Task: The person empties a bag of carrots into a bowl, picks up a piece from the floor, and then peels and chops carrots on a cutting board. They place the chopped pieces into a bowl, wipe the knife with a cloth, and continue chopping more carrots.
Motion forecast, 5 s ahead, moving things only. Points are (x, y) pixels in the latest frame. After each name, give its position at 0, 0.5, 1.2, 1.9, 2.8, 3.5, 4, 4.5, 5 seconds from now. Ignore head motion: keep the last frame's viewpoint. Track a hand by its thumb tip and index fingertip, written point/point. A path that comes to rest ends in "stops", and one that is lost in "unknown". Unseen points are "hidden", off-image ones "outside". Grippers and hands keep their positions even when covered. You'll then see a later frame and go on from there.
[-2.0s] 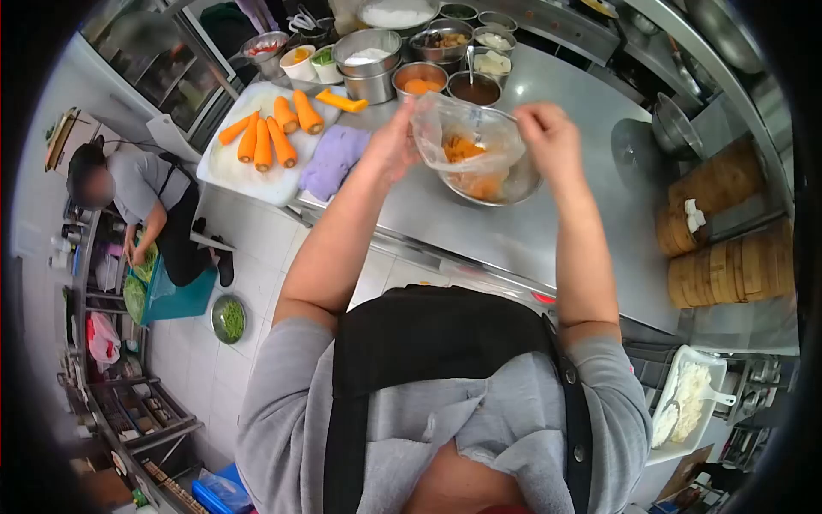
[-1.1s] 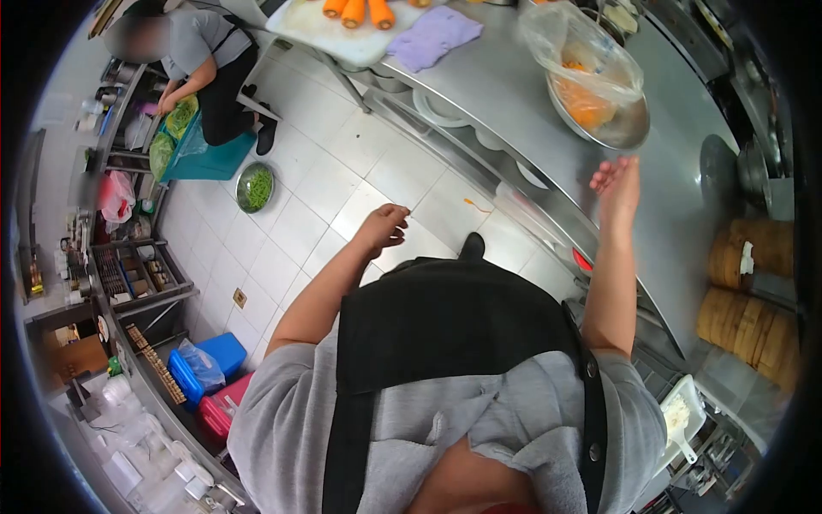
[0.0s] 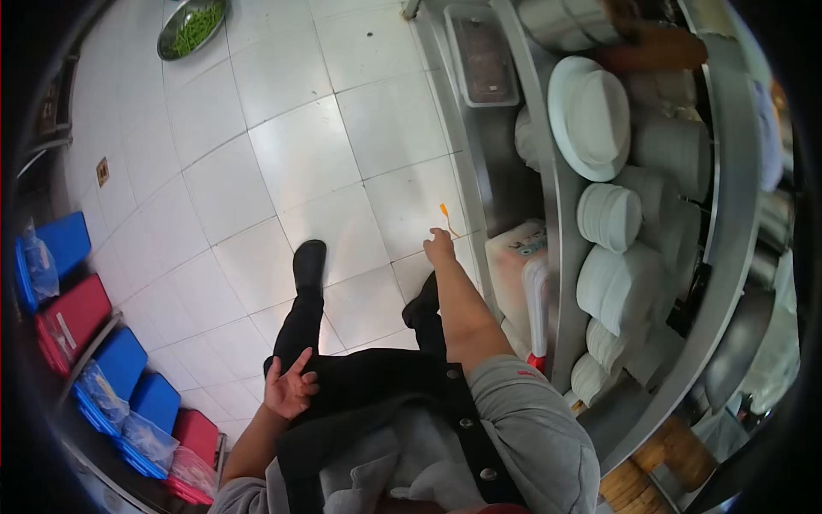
clear plastic bag of carrot scraps: (776, 357) (776, 357) (776, 357) (776, 357) (776, 357) (772, 373) (776, 363) hidden (754, 357)
steel mixing bowl: (735, 347) (735, 347) (735, 347) (735, 347) (749, 384) hidden hidden hidden hidden
strip of carrot peel: (444, 212) (444, 210) (374, 227) hidden hidden hidden hidden hidden hidden
left hand: (274, 355)/(308, 349) (260, 344)/(298, 341) (289, 335)/(322, 336) (208, 309)/(225, 301) (746, 368)/(793, 291) unknown
right hand: (425, 241)/(432, 230) (434, 226)/(441, 217) (371, 247)/(376, 230) unknown

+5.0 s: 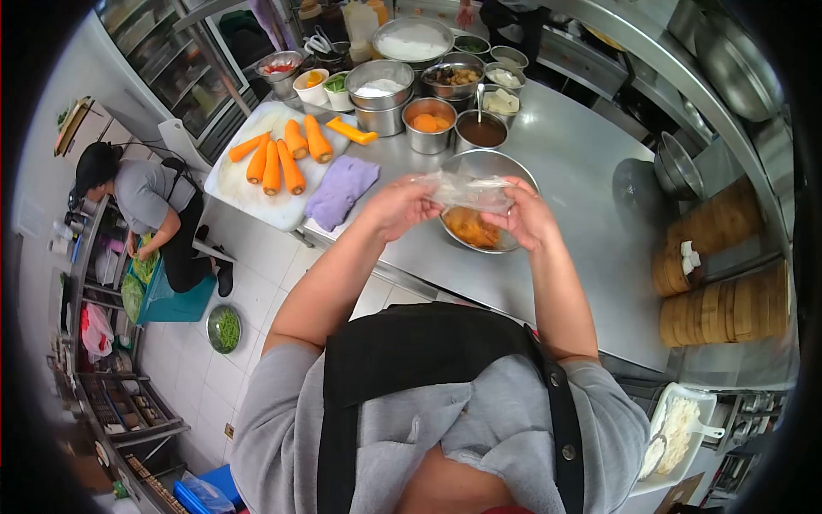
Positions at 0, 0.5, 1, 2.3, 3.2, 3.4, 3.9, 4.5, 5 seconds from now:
clear plastic bag of carrot scraps: (470, 203) (467, 212) (480, 211) (473, 200) (361, 171) (376, 170) stops
steel mixing bowl: (489, 199) (489, 199) (489, 199) (491, 205) (385, 170) (395, 174) stops
left hand: (433, 186)/(441, 184) (420, 171)/(433, 174) (457, 195)/(448, 161) (444, 208)/(463, 165) (253, 171)/(264, 175) (247, 166)/(255, 177) (307, 213)/(310, 210) (399, 243)/(396, 242) (398, 243)/(396, 242)
right hand: (506, 187)/(496, 181) (507, 194)/(497, 196) (490, 198)/(511, 171) (517, 206)/(530, 181) (342, 148)/(339, 145) (248, 179)/(243, 166) (286, 230)/(294, 228) (537, 302)/(549, 292) (551, 303)/(559, 300)

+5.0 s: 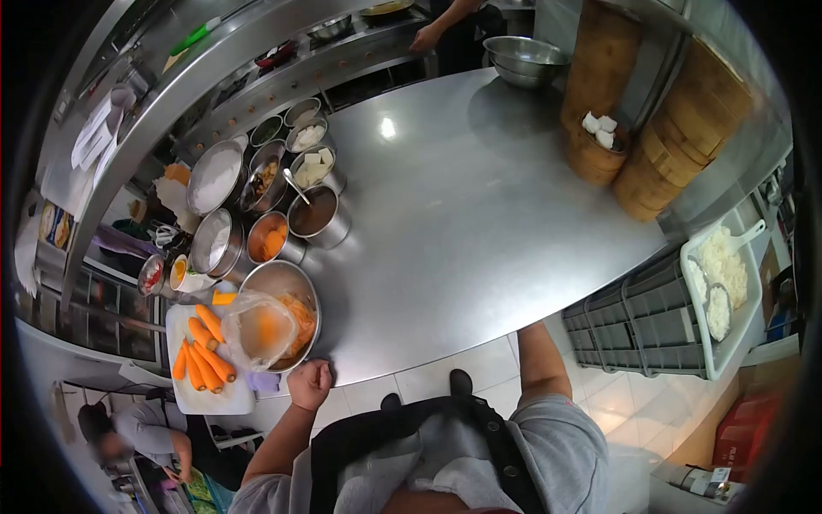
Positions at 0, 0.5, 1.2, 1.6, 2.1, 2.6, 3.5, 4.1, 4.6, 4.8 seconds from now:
small white dish: hidden (601, 349) (451, 146) (439, 150) (439, 150) (439, 150) hidden hidden hidden hidden
knife with yellow handle: (224, 297) (224, 297) (224, 297) (224, 297) (225, 294) (190, 314) (184, 317) (189, 383) stops
small peeled carrot: (180, 364) (180, 364) (180, 364) (180, 364) (180, 364) (180, 364) (180, 364) (192, 374) stops
peeled carrot: (194, 369) (194, 369) (194, 369) (194, 369) (194, 369) (194, 369) (187, 329) (197, 338) stops
peeled carrot: (207, 369) (207, 369) (207, 369) (207, 369) (207, 369) (207, 369) (212, 328) stops
long peeled carrot: (216, 362) (216, 362) (216, 362) (216, 362) (216, 362) (216, 362) (222, 320) stops
short thick peeled carrot: (202, 334) (202, 334) (202, 334) (202, 334) (202, 334) (202, 334) (202, 299) stops
peeled carrot: (211, 323) (211, 323) (211, 323) (211, 323) (211, 323) (211, 323) (218, 291) (226, 287) stops
left hand: (326, 365)/(324, 365) (328, 366)/(325, 365) (324, 369)/(320, 368) (327, 382)/(322, 378) (228, 437)/(224, 435) (211, 420)/(197, 408) (228, 345)/(198, 321) (202, 381)/(196, 369) stops
right hand: (511, 285)/(517, 274) (602, 357)/(602, 360) (452, 171)/(452, 160) (241, 326)/(223, 326) (234, 294)/(236, 289) (195, 313)/(199, 303) (224, 370)/(225, 360) (210, 402)/(201, 381) (216, 405)/(202, 385) (214, 398)/(201, 379)

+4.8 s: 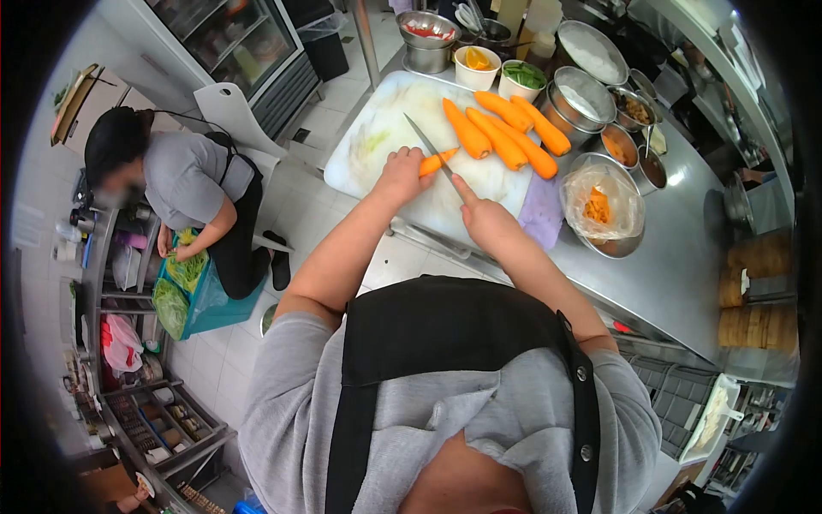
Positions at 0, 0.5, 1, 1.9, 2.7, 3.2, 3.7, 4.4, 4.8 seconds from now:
knife with yellow handle: (442, 163) (446, 175) (441, 179) (416, 159) (528, 188) (597, 203) (590, 201) (501, 185) (499, 192)
small peeled carrot: (430, 163) (400, 167) (407, 164) (407, 161) (435, 128) stops
peeled carrot: (467, 131) (467, 131) (467, 131) (467, 131) (467, 131) (467, 131) (471, 139) (446, 184) (444, 183)
cut carrot end pieces: hidden (445, 158) (445, 158) (445, 158) (461, 161) (586, 194) hidden hidden hidden
left hand: (428, 178)/(418, 158) (393, 178)/(381, 158) (417, 169)/(400, 160) (421, 169)/(398, 164) (462, 171)/(452, 150) (578, 200)/(582, 181) (466, 139)/(483, 125) (450, 200)/(440, 170) (437, 148)/(421, 130)
right hand: (464, 211)/(459, 177) (469, 224)/(465, 189) (471, 234)/(465, 198) (443, 206)/(434, 175) (530, 256)/(546, 221) (579, 279)/(601, 249) (573, 286)/(593, 257) (522, 253)/(527, 218) (524, 263)/(527, 226)

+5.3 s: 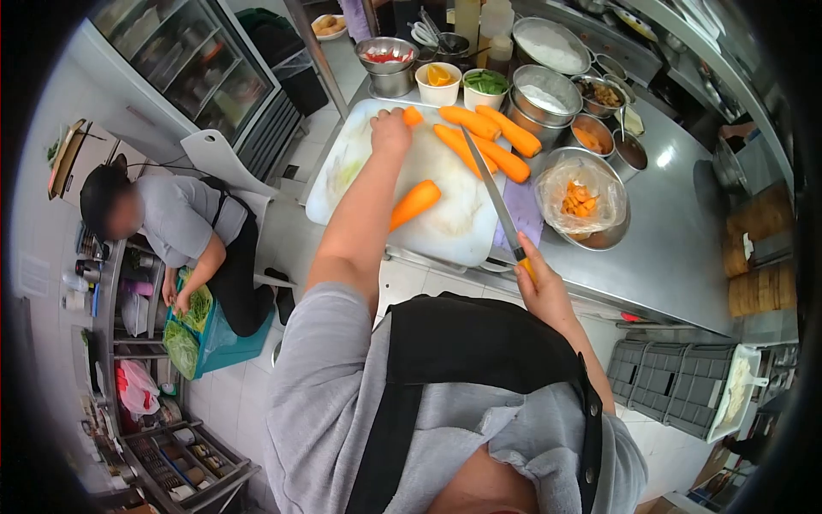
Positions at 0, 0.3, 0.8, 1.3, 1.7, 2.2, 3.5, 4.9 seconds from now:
knife with yellow handle: (497, 199) (490, 200) (459, 207) (458, 200) (434, 178) (465, 191) (438, 187) (562, 176)
small peeled carrot: (408, 118) (420, 105) stops
peeled carrot: (414, 203) (414, 203) (414, 199) (414, 197) (418, 198) (414, 187) (421, 184) (402, 193)
cut carrot end pieces: hidden hidden hidden hidden (454, 176) (454, 176) (454, 176) (490, 156)
left hand: (410, 129)/(404, 113) (415, 109)/(408, 92) (435, 195)/(407, 192) (441, 192)/(415, 191) (443, 197)/(418, 191) (424, 195)/(397, 180) (427, 193)/(418, 182) (499, 166)/(499, 150)
right hand: (517, 272)/(523, 233) (510, 271)/(516, 233) (494, 268)/(489, 232) (498, 263)/(489, 223) (460, 226)/(451, 195) (493, 243)/(488, 208) (464, 235)/(456, 202) (562, 257)/(577, 222)

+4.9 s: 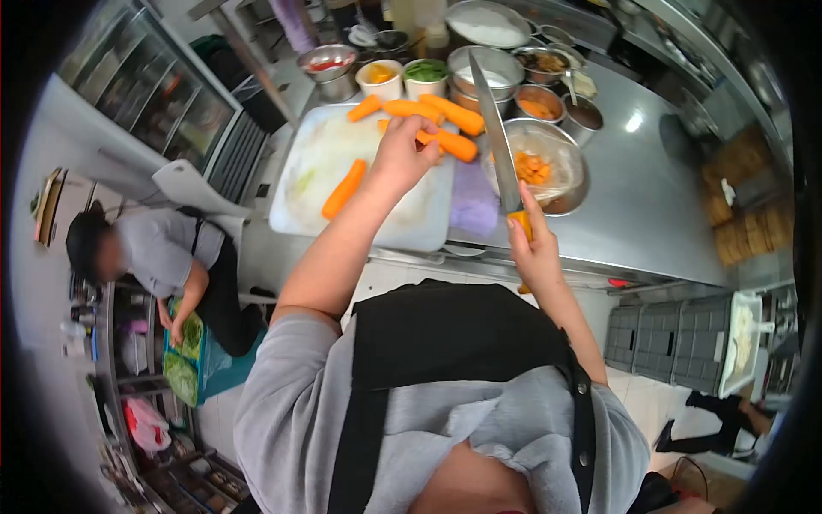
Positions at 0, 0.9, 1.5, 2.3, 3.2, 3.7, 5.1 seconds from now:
knife with yellow handle: (498, 144) (497, 158) (478, 150) (410, 193) (387, 188) (369, 171) (381, 183)
peeled carrot: (344, 189) (346, 191) (361, 132) stops
peeled carrot: (408, 139) (408, 139) (421, 143) (361, 196) (347, 206) (361, 197) (350, 191)
left hand: (434, 146)/(432, 131) (362, 196)/(345, 159) (418, 160)/(433, 140) (373, 201)/(361, 180) (375, 188)/(361, 187) (375, 197)/(362, 177) (354, 210)/(344, 185)
right hand: (512, 225)/(523, 187) (514, 239)/(522, 200) (498, 233)/(505, 195) (449, 245)/(440, 210) (434, 241)/(418, 205) (406, 216)/(393, 184) (420, 231)/(408, 197)

